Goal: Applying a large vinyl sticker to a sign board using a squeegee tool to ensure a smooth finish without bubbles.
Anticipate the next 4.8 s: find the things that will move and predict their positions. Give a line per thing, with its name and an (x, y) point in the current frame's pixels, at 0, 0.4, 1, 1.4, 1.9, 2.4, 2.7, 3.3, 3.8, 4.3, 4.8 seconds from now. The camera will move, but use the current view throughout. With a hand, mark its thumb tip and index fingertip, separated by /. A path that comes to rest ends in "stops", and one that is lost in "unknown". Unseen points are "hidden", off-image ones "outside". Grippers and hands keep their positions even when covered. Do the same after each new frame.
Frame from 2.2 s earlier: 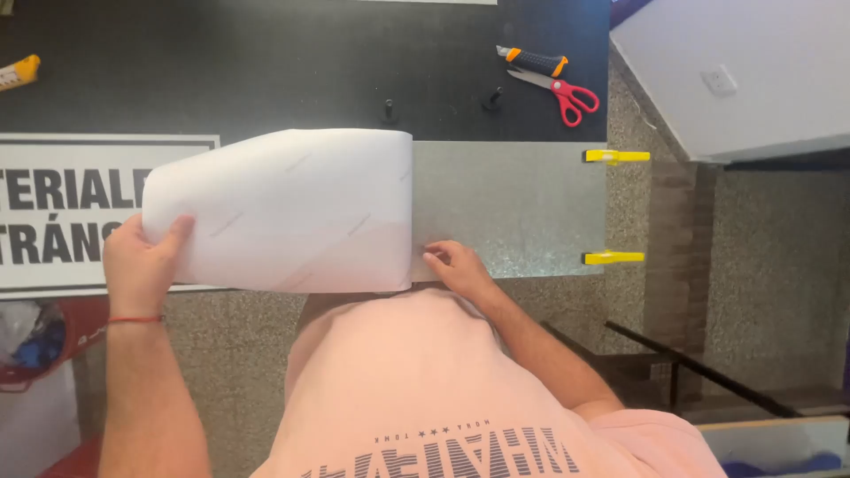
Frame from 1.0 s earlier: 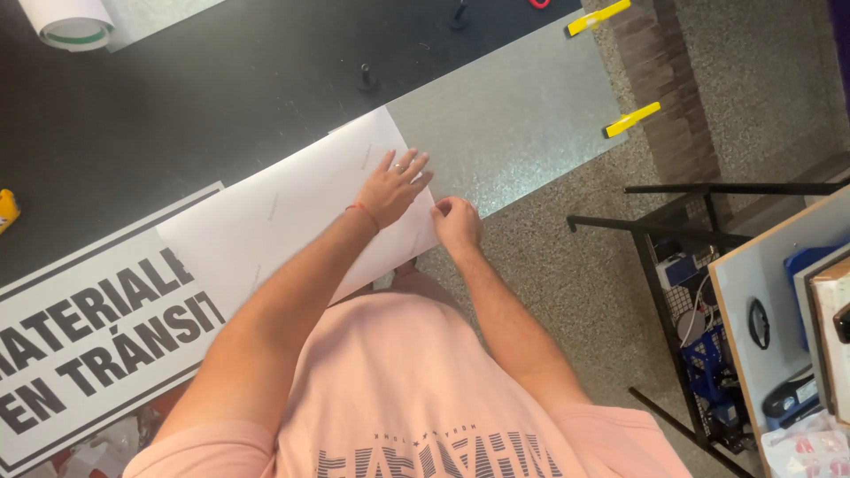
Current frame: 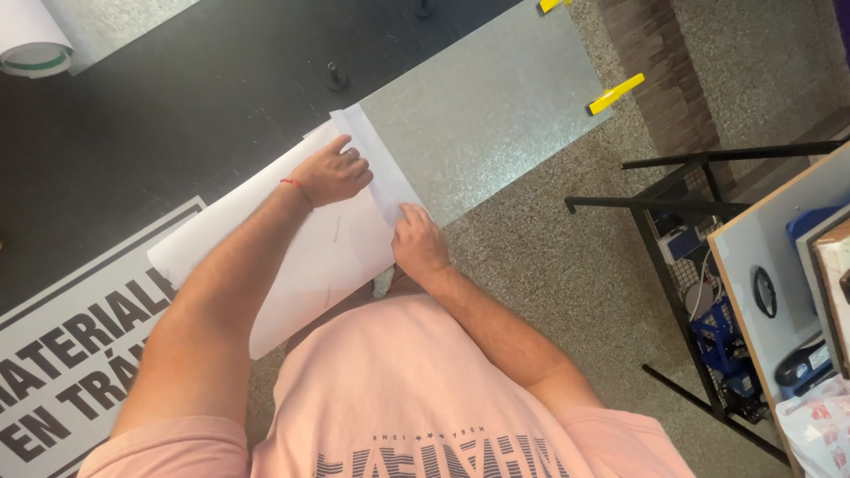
white vinyl sticker with black lettering and backing paper: (299, 239) (296, 228) (285, 243) (287, 241) (283, 241) (293, 235) (253, 250) (231, 256) (441, 169) (492, 103) (480, 116)
yellow squeegee: hidden hidden hidden hidden hidden hidden hidden (322, 232) (322, 232) (321, 209) (334, 185)
left hand: (350, 171)/(351, 179) (299, 218)/(297, 225) (218, 283)/(219, 288) (201, 297)/(200, 299) (220, 295)/(205, 303) (215, 303)/(196, 304) (182, 311)/(172, 303) (299, 343)/(239, 251) (286, 202)/(280, 193) (346, 207)/(304, 218) (362, 175)/(325, 189)
right hand: (399, 232)/(401, 230) (349, 272)/(351, 265) (271, 329)/(274, 317) (247, 342)/(250, 327) (240, 376)/(216, 346) (252, 358)/(239, 344) (188, 304)/(181, 290) (226, 282)/(254, 272) (561, 76)/(549, 62) outside (622, 21)/(620, 14)

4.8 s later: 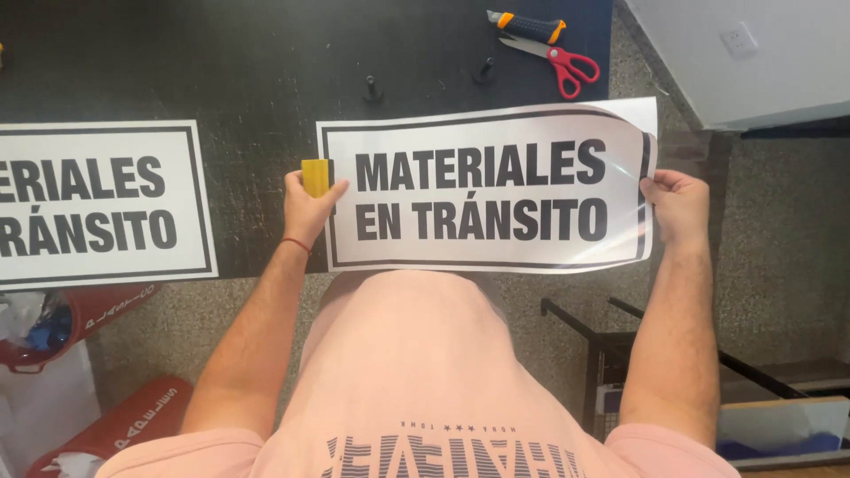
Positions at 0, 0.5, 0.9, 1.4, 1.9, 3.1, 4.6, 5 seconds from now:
yellow squeegee: (317, 178) (354, 143) (375, 199) (381, 279) (369, 204) (373, 129) (406, 248) (371, 223)
left hand: (346, 183)/(310, 176) (359, 149)/(342, 146) (381, 207)/(365, 204) (393, 288)/(372, 285) (370, 213)/(378, 199) (377, 135)/(359, 133) (402, 247)/(401, 248) (369, 226)/(364, 227)
right hand: (641, 182)/(643, 175) (627, 181)/(626, 175) (624, 178)/(624, 170) (622, 179)/(623, 172) (624, 178)/(623, 173) (622, 182)/(620, 175) (614, 177)/(614, 171) (614, 177)/(613, 171)

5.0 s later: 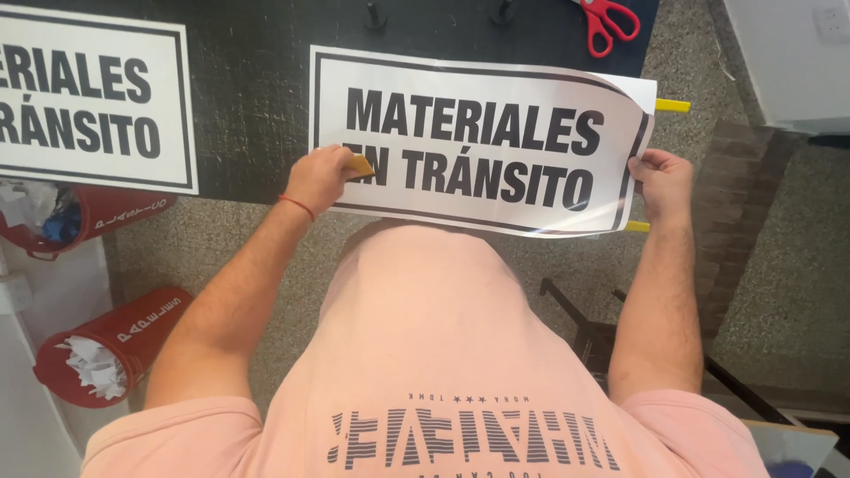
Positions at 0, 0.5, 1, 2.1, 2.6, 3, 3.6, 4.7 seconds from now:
yellow squeegee: (357, 167) (365, 201) (364, 167) (427, 59) (366, 188) (417, 125) (450, 50) (428, 163)
left hand: (354, 169)/(350, 170) (364, 200)/(359, 198) (364, 172)/(358, 169) (409, 61)/(424, 42) (361, 194)/(377, 186) (411, 134)/(428, 125) (427, 56)/(435, 60) (425, 173)/(412, 163)

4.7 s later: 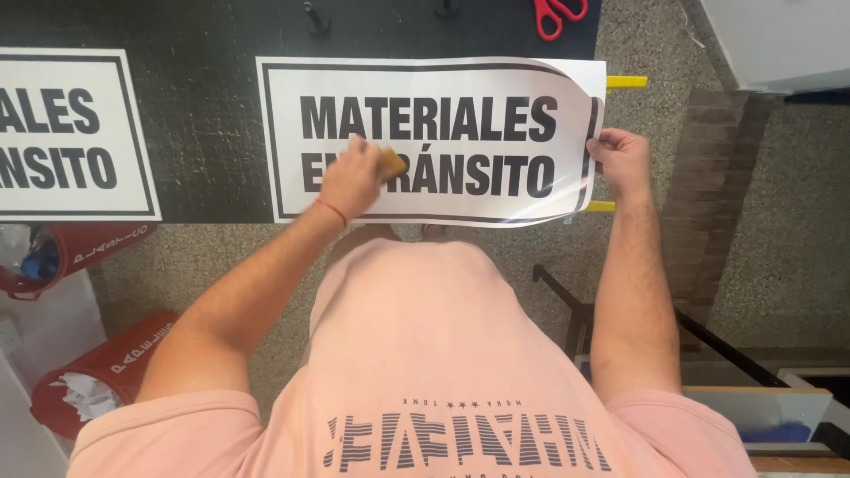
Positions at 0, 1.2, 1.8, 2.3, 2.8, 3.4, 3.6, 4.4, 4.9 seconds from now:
yellow squeegee: (390, 163) (423, 218) (398, 164) (428, 69) (407, 201) (437, 84) (439, 80) (448, 78) (408, 104)
left hand: (388, 174)/(373, 165) (415, 216)/(414, 214) (395, 175)/(410, 162) (412, 72)/(427, 56) (407, 209)/(411, 204) (427, 92)/(440, 84) (435, 84)/(445, 68) (427, 82)/(437, 83) (411, 93)/(399, 109)

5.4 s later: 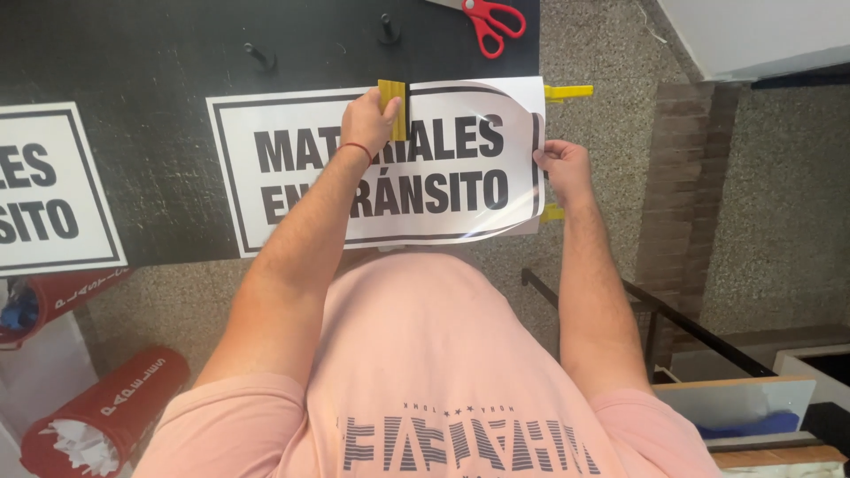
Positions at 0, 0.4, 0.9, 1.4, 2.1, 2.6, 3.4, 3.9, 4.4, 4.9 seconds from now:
yellow squeegee: (393, 110) (362, 146) (352, 172) (380, 184) (376, 220) (387, 211) (390, 193) (406, 212) (402, 220) (399, 196)
left hand: (397, 100)/(385, 114) (377, 133)/(354, 151) (363, 158)/(340, 182) (388, 170)/(369, 194) (385, 206)/(363, 230) (395, 200)/(378, 223) (390, 202)/(384, 196) (400, 218)/(399, 214) (394, 225)/(396, 221) (397, 209)/(391, 199)

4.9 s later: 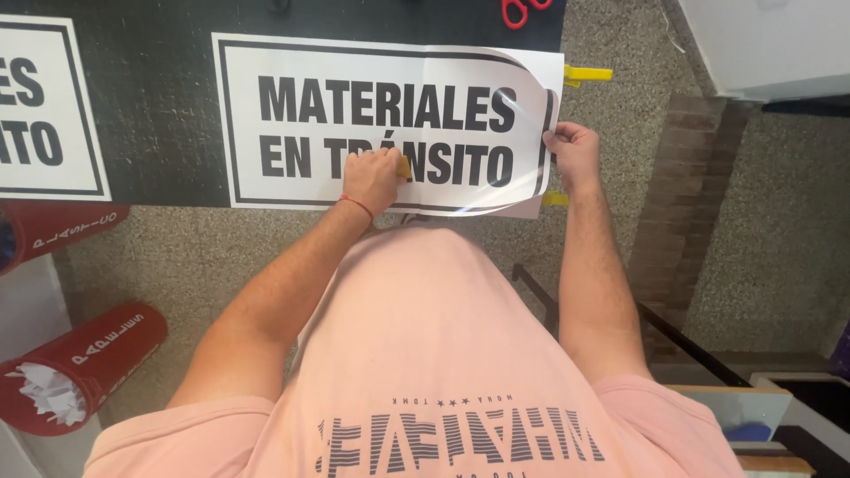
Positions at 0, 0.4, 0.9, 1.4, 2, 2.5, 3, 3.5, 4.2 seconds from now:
yellow squeegee: (401, 166) (405, 186) (360, 162) (432, 231) (402, 213) (399, 207) (395, 185) (397, 184) (387, 157)
left hand: (398, 179)/(393, 168) (403, 196)/(398, 186) (367, 150)/(359, 160) (462, 202)/(448, 208) (433, 176)/(415, 189) (435, 165)/(415, 174) (433, 158)/(423, 173) (433, 153)/(427, 163) (415, 117)/(405, 124)
right hand: (541, 131)/(541, 126) (542, 131)/(541, 126) (546, 134)/(544, 128) (537, 128)/(534, 120) (442, 229)/(443, 208) (453, 227)/(442, 207) (450, 227)/(442, 209) (450, 231)/(440, 209) (519, 185)/(524, 184)

